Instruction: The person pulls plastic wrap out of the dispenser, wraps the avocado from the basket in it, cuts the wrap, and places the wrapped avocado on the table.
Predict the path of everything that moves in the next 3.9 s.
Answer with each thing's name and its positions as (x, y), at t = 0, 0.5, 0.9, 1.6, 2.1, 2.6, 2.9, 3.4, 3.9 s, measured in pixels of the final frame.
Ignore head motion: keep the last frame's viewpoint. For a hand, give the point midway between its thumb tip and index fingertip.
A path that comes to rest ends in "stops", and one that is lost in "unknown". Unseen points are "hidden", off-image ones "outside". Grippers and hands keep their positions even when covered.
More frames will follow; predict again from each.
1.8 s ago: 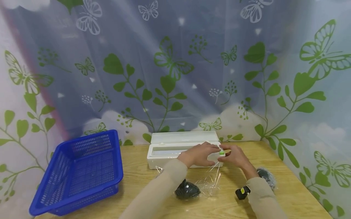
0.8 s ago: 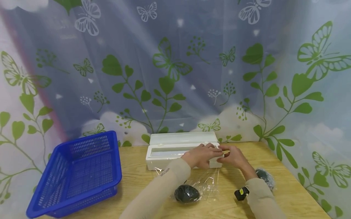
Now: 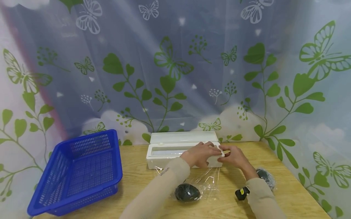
left hand: (213, 157) (211, 154) (210, 154) (205, 155) (206, 155) (207, 156) (205, 157) (193, 157) (182, 156)

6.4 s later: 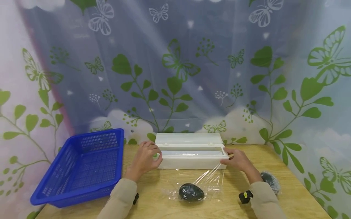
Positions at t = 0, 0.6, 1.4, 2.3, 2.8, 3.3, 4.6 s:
clear plastic wrap sheet: (192, 183) (192, 183) (197, 190) (190, 198) (188, 197) stops
left hand: (162, 152) (179, 172) (192, 193) (187, 188) stops
right hand: (220, 152) (225, 148) (204, 160) (191, 189) (190, 190) (190, 189) (188, 186)

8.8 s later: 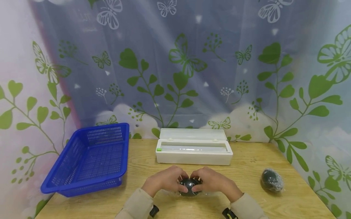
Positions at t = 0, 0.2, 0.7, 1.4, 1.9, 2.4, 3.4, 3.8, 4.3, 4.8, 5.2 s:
dark green avocado: (190, 187) (191, 186) (190, 187) (192, 188) (192, 188) (192, 188) (191, 190) (191, 181) (190, 172) (190, 168) (190, 161)
clear plastic wrap sheet: (191, 189) (192, 188) (195, 191) (197, 197) (191, 194) (191, 194) (190, 197) (190, 191) (189, 183) (190, 177) (191, 166)
left hand: (188, 183) (188, 181) (189, 180) (191, 171) (192, 175) (191, 175) (189, 180) (189, 173) (188, 163) (190, 164) (189, 159)
right hand: (190, 182) (191, 182) (191, 181) (191, 176) (194, 172) (191, 173) (192, 182) (191, 174) (191, 164) (190, 164) (191, 158)

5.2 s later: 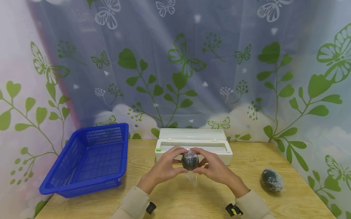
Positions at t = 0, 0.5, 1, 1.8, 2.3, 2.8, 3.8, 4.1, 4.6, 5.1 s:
dark green avocado: (190, 161) (189, 161) (189, 166) (190, 181) (189, 188) (189, 191) stops
clear plastic wrap sheet: (190, 166) (189, 161) (189, 165) (190, 181) (189, 185) (189, 185) (190, 185) (189, 186) (189, 190) (189, 190)
left hand: (189, 159) (188, 154) (188, 157) (191, 172) (189, 173) (187, 168) (189, 173) (187, 175) stops
right hand: (191, 158) (191, 157) (192, 156) (191, 171) (193, 176) (192, 169) (191, 166) (190, 174) (191, 180) (192, 180)

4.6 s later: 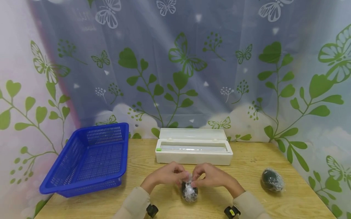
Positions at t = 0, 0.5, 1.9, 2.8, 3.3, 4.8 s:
dark green avocado: (189, 191) (189, 191) (189, 191) (197, 177) (210, 173) (243, 172)
clear plastic wrap sheet: (189, 190) (189, 190) (189, 189) (197, 176) (210, 171) (243, 171)
left hand: (188, 176) (186, 177) (188, 177) (196, 166) (207, 161) (237, 162)
right hand: (192, 180) (192, 180) (191, 177) (198, 167) (209, 163) (241, 162)

